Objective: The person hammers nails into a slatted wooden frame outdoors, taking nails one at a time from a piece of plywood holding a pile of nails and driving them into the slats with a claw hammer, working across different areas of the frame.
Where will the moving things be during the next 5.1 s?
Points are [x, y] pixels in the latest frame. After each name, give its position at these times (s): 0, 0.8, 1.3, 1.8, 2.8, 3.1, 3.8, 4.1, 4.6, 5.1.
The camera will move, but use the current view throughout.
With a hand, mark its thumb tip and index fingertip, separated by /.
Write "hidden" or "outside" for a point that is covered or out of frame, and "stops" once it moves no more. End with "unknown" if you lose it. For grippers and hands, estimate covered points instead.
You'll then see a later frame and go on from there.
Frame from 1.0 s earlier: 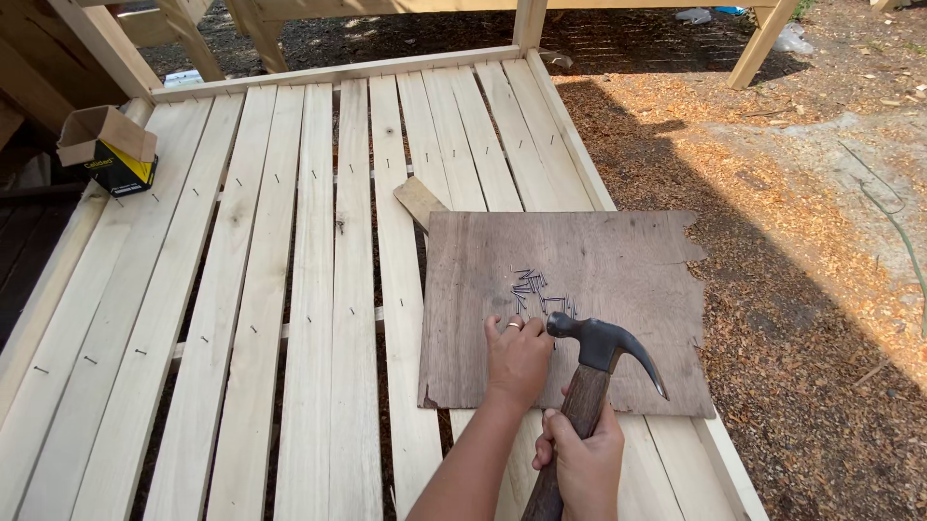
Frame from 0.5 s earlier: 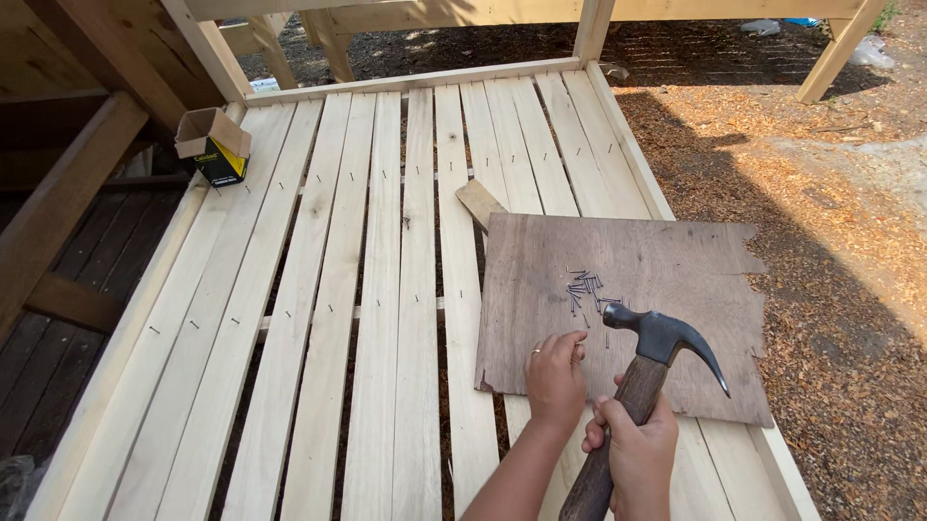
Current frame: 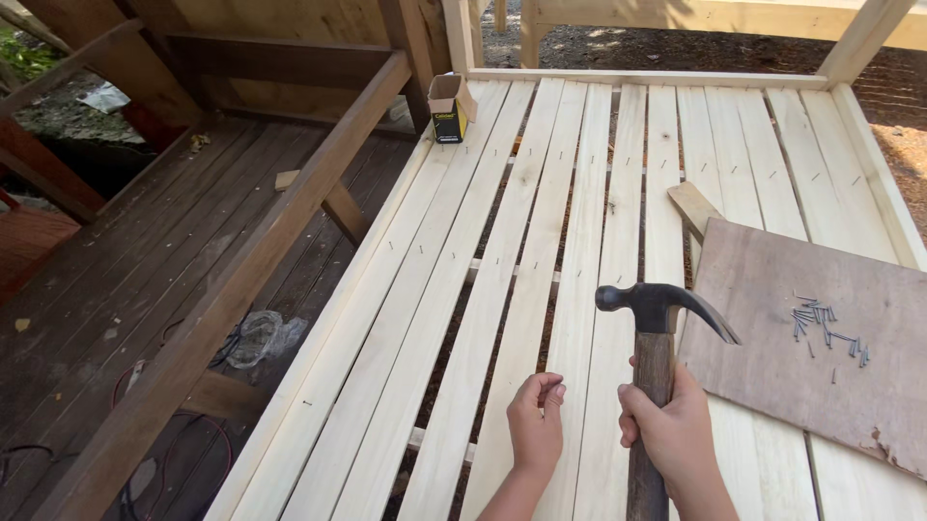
claw hammer with wooden handle: [653, 369] [439, 412] [445, 424] [443, 428] [426, 441] [420, 442] [422, 434] [412, 450] [417, 439] [414, 440]
small steel nail: [559, 384] [342, 390] [361, 409] [366, 412] [371, 415] [374, 416] [373, 408] stops
left hand: [559, 384]/[561, 380] [342, 390]/[339, 392] [372, 411]/[365, 413] [374, 414]/[370, 417] [375, 418]/[372, 419] [378, 419]/[374, 420] [354, 427]/[323, 399] [354, 426]/[323, 397] [356, 424]/[324, 393] [347, 428]/[318, 391]
right hand: [623, 388]/[632, 362] [421, 434]/[428, 417] [426, 447]/[433, 428] [424, 448]/[431, 430] [410, 460]/[429, 453] [409, 458]/[425, 445] [413, 454]/[429, 438] [395, 462]/[412, 439] [403, 458]/[420, 434] [396, 455]/[413, 427]

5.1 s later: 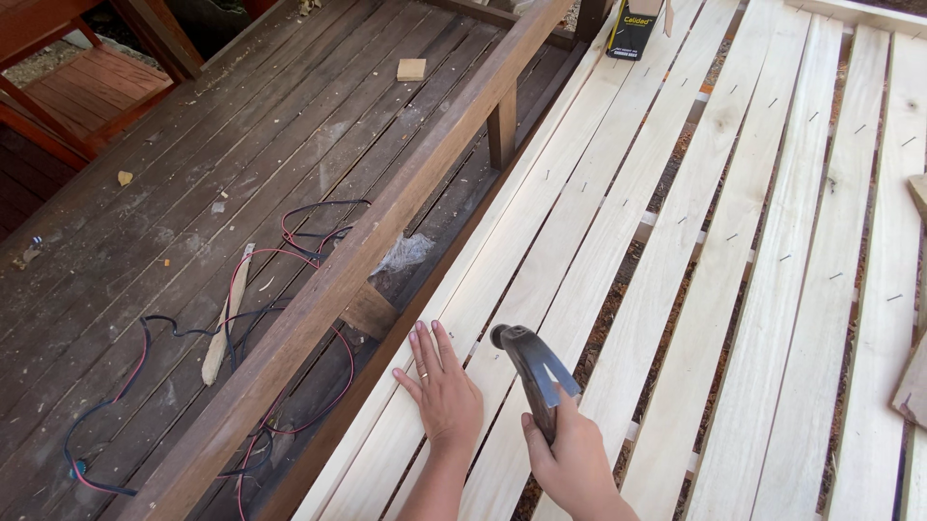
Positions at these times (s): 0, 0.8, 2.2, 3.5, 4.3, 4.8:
claw hammer with wooden handle: [546, 405] [552, 424] [546, 424] [557, 418] outside outside
left hand: [456, 368]/[432, 323] [447, 376]/[429, 322] [456, 374]/[440, 322] [454, 369]/[438, 318] [761, 350]/[770, 319] outside
right hand: [526, 417]/[543, 390] [538, 443]/[556, 411] [527, 422]/[543, 434] [541, 420]/[554, 434] [902, 443]/[901, 414] outside

